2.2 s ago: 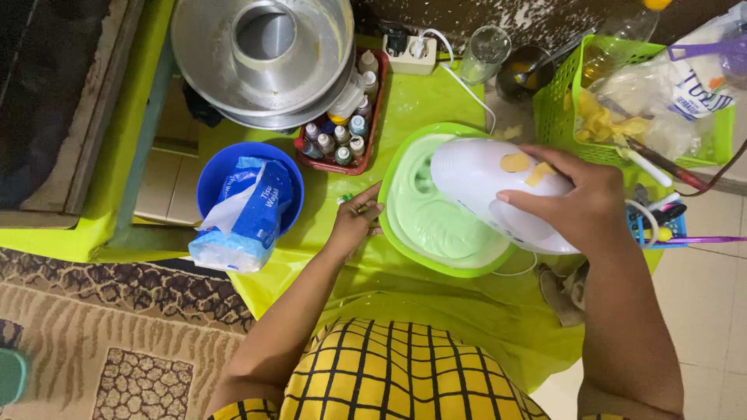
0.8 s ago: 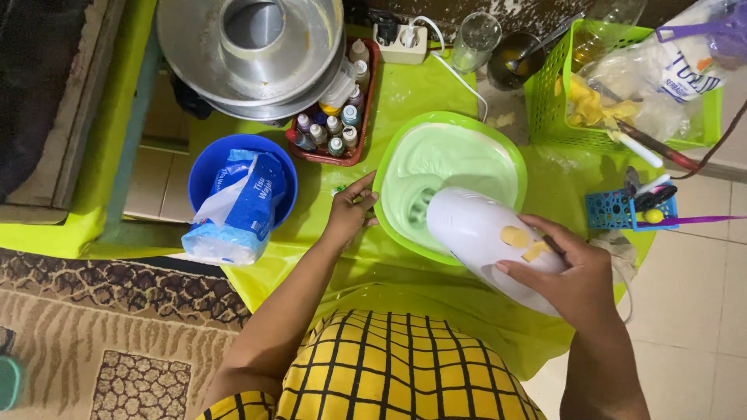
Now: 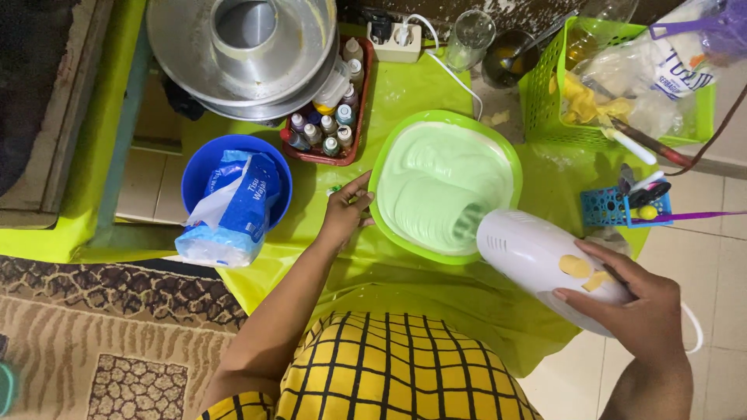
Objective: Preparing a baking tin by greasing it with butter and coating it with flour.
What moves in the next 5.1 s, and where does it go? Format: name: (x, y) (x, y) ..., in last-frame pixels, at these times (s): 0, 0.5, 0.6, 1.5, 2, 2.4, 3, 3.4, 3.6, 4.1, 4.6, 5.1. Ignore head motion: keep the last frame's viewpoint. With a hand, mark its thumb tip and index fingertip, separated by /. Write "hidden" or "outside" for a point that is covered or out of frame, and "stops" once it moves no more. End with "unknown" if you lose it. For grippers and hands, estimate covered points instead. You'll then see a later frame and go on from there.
white electric hand mixer: (549, 264) (481, 214) (486, 191) (558, 251) (560, 240) (508, 201) (539, 239) (557, 239) (549, 237) (542, 233) (538, 231) (537, 229)
right hand: (565, 304)/(585, 247) (496, 235)/(513, 182) (500, 202)/(514, 152) (577, 274)/(595, 221) (573, 256)/(602, 210) (519, 219)/(540, 170) (562, 276)/(569, 217) (587, 268)/(612, 236) (577, 259)/(606, 234) (569, 253)/(602, 236) (565, 255)/(591, 243) (564, 250)/(587, 239)

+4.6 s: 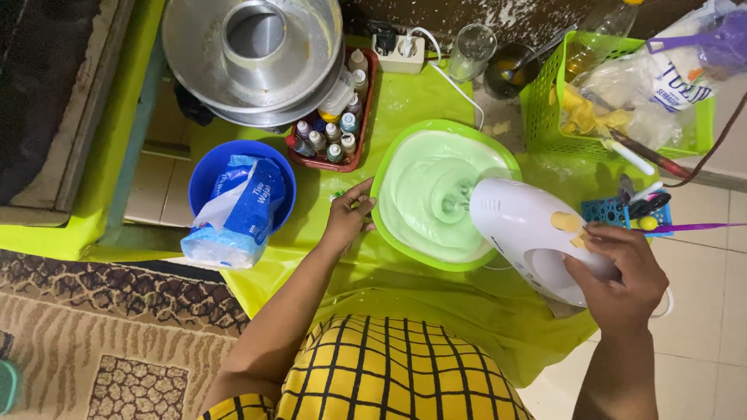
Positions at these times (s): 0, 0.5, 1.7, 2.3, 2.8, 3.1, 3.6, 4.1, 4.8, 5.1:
white electric hand mixer: (538, 234) (537, 233) (539, 227) (563, 226) (558, 194) (547, 173) (545, 162) (555, 158) stops
green bowl of batter: (446, 195) (447, 195) (447, 191) (439, 184) (429, 156) (434, 146) (442, 139) (431, 145) stops
left hand: (372, 202)/(374, 182) (373, 201)/(374, 181) (377, 211)/(377, 186) (372, 213)/(372, 187) (362, 187)/(363, 163) (364, 180)/(363, 155) (368, 176)/(368, 151) (344, 166)/(336, 151) (206, 107)/(203, 107) (235, 115)/(217, 102)
right hand: (565, 259)/(591, 247) (564, 254)/(587, 243) (570, 255)/(586, 203) (576, 252)/(618, 215) (575, 222)/(611, 181) (564, 205)/(589, 159) (568, 191)/(582, 143) (615, 186)/(618, 135) (363, 52)/(375, 53) (358, 66)/(368, 61)

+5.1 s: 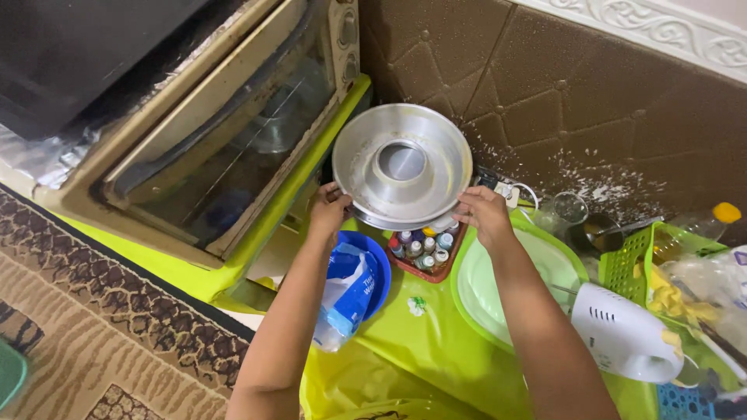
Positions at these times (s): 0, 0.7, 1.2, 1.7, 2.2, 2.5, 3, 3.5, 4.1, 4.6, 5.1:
aluminium ring baking tin: (402, 162) (458, 257) (490, 288) (485, 287) (472, 254) (418, 189) (400, 170) (400, 161) (447, 161) stops
red-handled pastry brush: (728, 348) (728, 348) (728, 348) (728, 348) (728, 348) (728, 348) (728, 348) (728, 348) (728, 348) (688, 325) (678, 283)
left hand: (349, 198)/(338, 184) (363, 255)/(379, 252) (393, 266)/(406, 269) (391, 268)/(403, 272) (388, 250)/(397, 253) (360, 212)/(371, 213) (348, 193)/(365, 193) (366, 188)/(367, 191) (543, 275)/(561, 252) (651, 327)/(679, 320) (657, 290)/(671, 281)
right hand: (457, 195)/(465, 193) (563, 327)/(589, 299) (537, 314)/(528, 281) (533, 316)/(524, 286) (548, 300)/(556, 279) (662, 367)/(687, 357) (698, 370)/(710, 373) (706, 369)/(707, 363) (687, 355)/(703, 358) (663, 336)/(701, 329) (660, 329)/(670, 318)

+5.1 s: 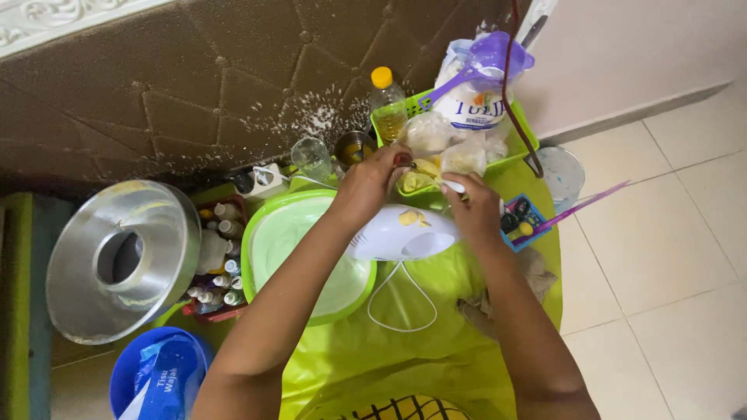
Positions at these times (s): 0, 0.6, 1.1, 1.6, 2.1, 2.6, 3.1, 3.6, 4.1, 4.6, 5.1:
red-handled pastry brush: (406, 161) (392, 162) (388, 170) (384, 169) (381, 160) (389, 162) (385, 165) (383, 167) (387, 170) (368, 164) (209, 281)
white-handled spoon: (445, 183) (430, 198) (444, 186) (438, 183) (455, 188) (449, 198) (446, 187) (454, 188) (441, 190) (479, 201) (417, 210)
left hand: (407, 173)/(411, 156) (396, 176)/(400, 155) (391, 180)/(397, 167) (389, 178)/(391, 166) (387, 171)/(388, 160) (392, 172)/(394, 161) (390, 173)/(392, 162) (390, 174)/(390, 164) (391, 176)/(394, 163) (366, 168)/(365, 152) (236, 272)/(226, 262)
right hand: (444, 189)/(443, 175) (436, 213)/(431, 200) (444, 191)/(443, 182) (455, 184)/(455, 181) (489, 197)/(482, 195) (445, 197)/(444, 192) (464, 189)/(463, 183) (486, 195)/(481, 192) (448, 196)/(445, 189) (515, 206)/(511, 202) (469, 203)/(466, 196)

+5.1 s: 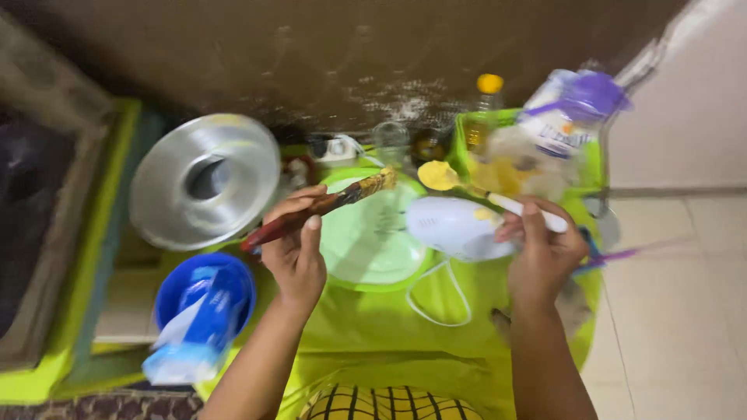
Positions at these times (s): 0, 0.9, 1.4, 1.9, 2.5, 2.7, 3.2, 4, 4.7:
aluminium ring baking tin: (207, 180) (207, 180) (207, 180) (207, 180) (207, 180) (207, 180) (207, 180) (210, 197) (251, 236)
red-handled pastry brush: (323, 205) (204, 242) (210, 230) (214, 215) (224, 217) (226, 214) (226, 210) (258, 207) (317, 316)
white-handled spoon: (493, 197) (272, 205) (263, 207) (540, 170) (541, 203) (508, 193) (512, 199) stops
left hand: (320, 214)/(312, 204) (215, 240)/(202, 231) (215, 230)/(209, 218) (221, 218)/(207, 205) (223, 218)/(217, 210) (229, 217)/(220, 206) (249, 220)/(199, 175) (194, 257)/(201, 261) (204, 328)/(186, 285)
right hand: (532, 205)/(529, 199) (287, 194)/(285, 194) (278, 199)/(273, 197) (555, 170)/(553, 166) (540, 203)/(537, 200) (505, 199)/(509, 187) (266, 230)/(241, 180) (258, 209)/(257, 196) (335, 334)/(329, 318)

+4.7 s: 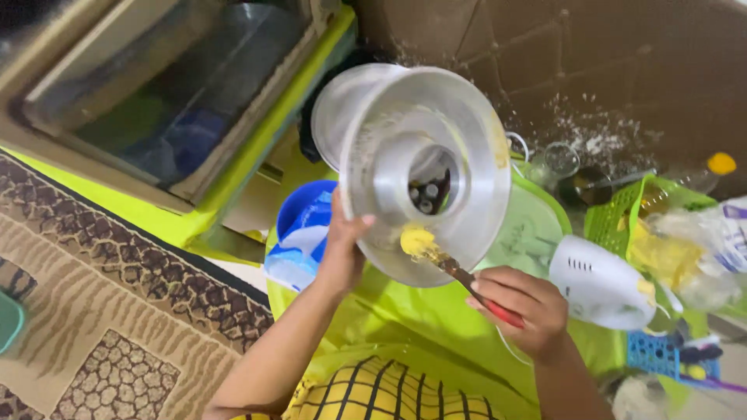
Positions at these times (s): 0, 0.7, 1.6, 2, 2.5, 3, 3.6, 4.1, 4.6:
aluminium ring baking tin: (427, 177) (480, 246) (503, 277) (495, 264) (501, 272) (497, 277) (488, 268) (472, 269) (468, 273)
red-handled pastry brush: (463, 276) (504, 348) (552, 257) (508, 303) (514, 329) (638, 299) (621, 294) (579, 281) (578, 293)
left hand: (365, 225)/(356, 182) (419, 262)/(410, 210) (467, 312)/(451, 219) (443, 285)/(435, 209) (440, 284)/(441, 212) (405, 288)/(432, 218) (391, 269)/(424, 208) (372, 268)/(396, 220) (376, 278)/(413, 212)
right hand: (468, 302)/(478, 284) (502, 365)/(525, 371) (576, 237)/(594, 236) (512, 309)/(511, 305) (545, 372)/(512, 335) (635, 312)/(668, 296) (620, 317)/(646, 301) (572, 290)/(592, 284) (579, 312)/(585, 299)

